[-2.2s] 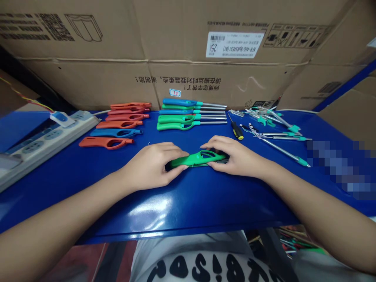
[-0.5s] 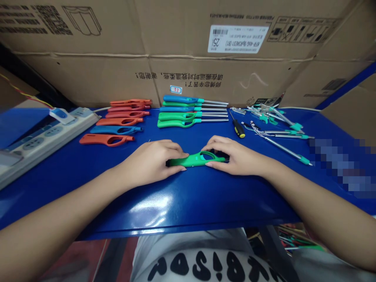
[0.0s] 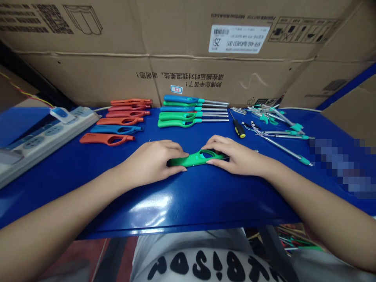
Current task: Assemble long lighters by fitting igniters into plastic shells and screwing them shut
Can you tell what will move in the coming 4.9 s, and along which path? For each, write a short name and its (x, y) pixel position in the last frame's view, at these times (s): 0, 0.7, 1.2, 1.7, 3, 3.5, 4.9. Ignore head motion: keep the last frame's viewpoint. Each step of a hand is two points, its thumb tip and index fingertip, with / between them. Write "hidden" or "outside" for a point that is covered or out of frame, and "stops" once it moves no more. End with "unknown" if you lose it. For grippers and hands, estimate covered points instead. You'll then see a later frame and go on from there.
green long lighter: (200, 158) (200, 158) (199, 157) (198, 158) (202, 153) (202, 157) (201, 147)
left hand: (184, 169)/(189, 159) (185, 169)/(189, 158) (186, 167)/(189, 159) (185, 167)/(188, 159) (192, 160)/(191, 154) (192, 165)/(198, 152) (188, 158)/(195, 148)
right hand: (208, 163)/(200, 154) (208, 161)/(198, 153) (208, 159)/(198, 153) (207, 162)/(198, 151) (208, 159)/(211, 154) (210, 158)/(204, 154) (216, 150)/(212, 148)

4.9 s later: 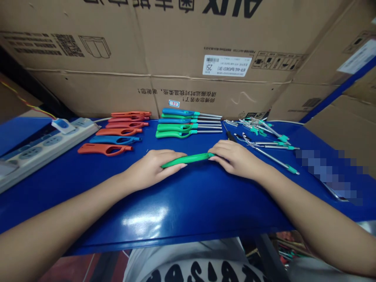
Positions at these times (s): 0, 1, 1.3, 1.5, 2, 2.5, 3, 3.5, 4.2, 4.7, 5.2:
green long lighter: (197, 157) (196, 163) (197, 164) (199, 168) (200, 169) (209, 174) (203, 178) (216, 181) stops
black and yellow screwdriver: (230, 136) (230, 136) (230, 136) (230, 136) (231, 138) (211, 126) (159, 146) (220, 131) (217, 136) (216, 139) (218, 140)
small metal screw: hidden hidden hidden hidden hidden hidden hidden (193, 159) (186, 166) (187, 172) (190, 170)
left hand: (184, 168)/(191, 158) (182, 175)/(188, 163) (186, 171)/(190, 163) (186, 175)/(189, 166) (184, 175)/(190, 162) (185, 184)/(197, 172) (190, 187)/(200, 177) (199, 196)/(208, 178) (192, 171)/(193, 170) (193, 175)/(195, 174) (192, 175)/(194, 175)
right hand: (210, 160)/(206, 158) (207, 165)/(203, 164) (208, 167)/(211, 164) (211, 171)/(219, 164) (225, 142)/(230, 135) (219, 126)/(214, 125) (169, 147)/(166, 144) (235, 105)/(226, 120) (232, 110)/(222, 127) (229, 112)/(221, 129) (230, 114)/(222, 130)

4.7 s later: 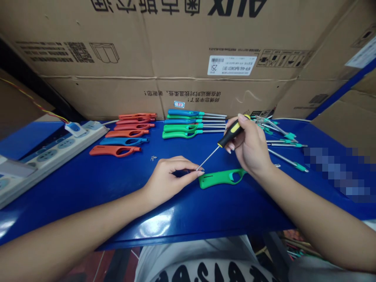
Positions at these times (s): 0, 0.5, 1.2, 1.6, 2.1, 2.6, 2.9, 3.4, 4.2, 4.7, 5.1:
green long lighter: (227, 177) (227, 177) (221, 177) (222, 178) (226, 177) (218, 179) (217, 179) (216, 179) (216, 180) (222, 178) (220, 179)
black and yellow screwdriver: (227, 137) (230, 138) (230, 153) (225, 146) (229, 138) (224, 148) (223, 151) (224, 152) (223, 152) (214, 149) (210, 151)
small metal screw: (197, 170) (200, 169) (210, 182) (209, 180) (207, 166) (208, 179) (208, 180) (208, 181) (208, 180) (204, 180) (204, 181)
left hand: (202, 173)/(204, 172) (201, 173)/(203, 174) (209, 186)/(209, 189) (209, 184)/(209, 187) (208, 187)/(208, 167) (205, 190)/(212, 172) (204, 190)/(212, 174) (205, 190)/(212, 176) (205, 190)/(211, 176) (206, 192)/(211, 176) (207, 193)/(211, 176)
right hand: (239, 111)/(229, 127) (240, 113)/(231, 128) (218, 152)/(214, 127) (209, 157)/(209, 123) (219, 144)/(226, 112) (214, 154)/(217, 124) (213, 158)/(215, 129) (214, 160)/(214, 133) (213, 158)/(212, 134) (213, 156)/(205, 129) (211, 154)/(202, 130)

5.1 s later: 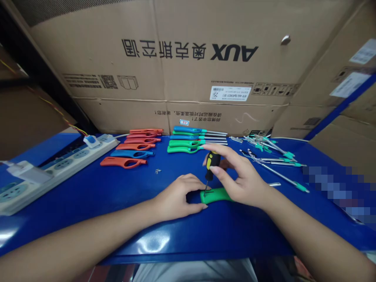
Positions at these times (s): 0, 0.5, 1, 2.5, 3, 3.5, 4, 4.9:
black and yellow screwdriver: (211, 167) (220, 170) (218, 172) (216, 169) (220, 173) (216, 169) (211, 166) (211, 168)
right hand: (212, 169)/(205, 148) (212, 171)/(211, 158) (213, 170)/(206, 153) (213, 170)/(205, 148) (208, 172)/(207, 157) (216, 164)/(208, 147) (217, 162)/(204, 146) (218, 163)/(203, 148)

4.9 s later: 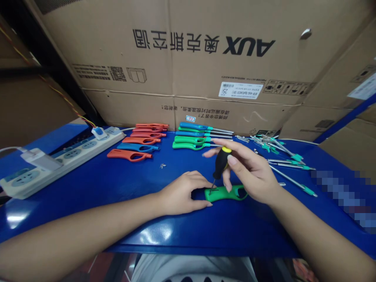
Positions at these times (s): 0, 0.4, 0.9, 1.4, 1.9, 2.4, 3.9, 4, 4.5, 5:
black and yellow screwdriver: (220, 164) (222, 164) (222, 166) (226, 166) (229, 172) (225, 164) (227, 172) (223, 167) (222, 171) (224, 171)
right hand: (228, 160)/(213, 144) (229, 161)/(215, 144) (229, 161)/(215, 149) (222, 161)/(219, 151) (226, 167)/(220, 158) (231, 157)/(217, 143) (221, 169)/(216, 159) (228, 162)/(215, 149) (225, 170)/(210, 154) (224, 172)/(216, 161)

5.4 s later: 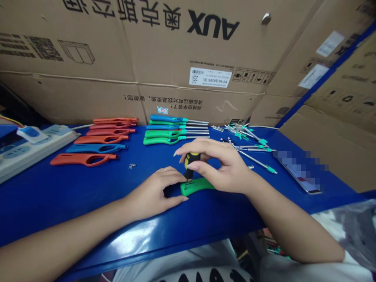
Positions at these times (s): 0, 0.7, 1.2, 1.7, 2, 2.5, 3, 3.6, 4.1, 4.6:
green long lighter: (202, 184) (200, 185) (200, 185) (186, 193) (203, 183) (188, 180) (175, 126) (174, 126) stops
black and yellow screwdriver: (191, 164) (192, 162) (192, 168) (201, 157) (207, 151) (232, 127) (227, 139) (222, 144) (224, 143) (221, 139)
red lighter shell: (116, 120) (116, 120) (116, 120) (116, 120) (116, 120) (116, 120) (116, 120) (116, 120) (117, 118) (113, 110)
left hand: (188, 198)/(193, 185) (188, 197)/(193, 183) (188, 197)/(191, 186) (188, 195)/(191, 194) (181, 196)/(189, 182) (168, 183)/(181, 175) (161, 127)/(167, 124) (164, 125)/(166, 119) (119, 120)/(120, 120) (114, 112)/(110, 113)
right hand: (189, 167)/(178, 155) (194, 158)/(175, 146) (192, 166)/(178, 161) (182, 165)/(181, 153) (204, 139)/(203, 132) (230, 124)/(229, 120) (224, 139)/(224, 138) (221, 149)/(220, 143) (223, 147)/(223, 141) (218, 140)/(219, 131)

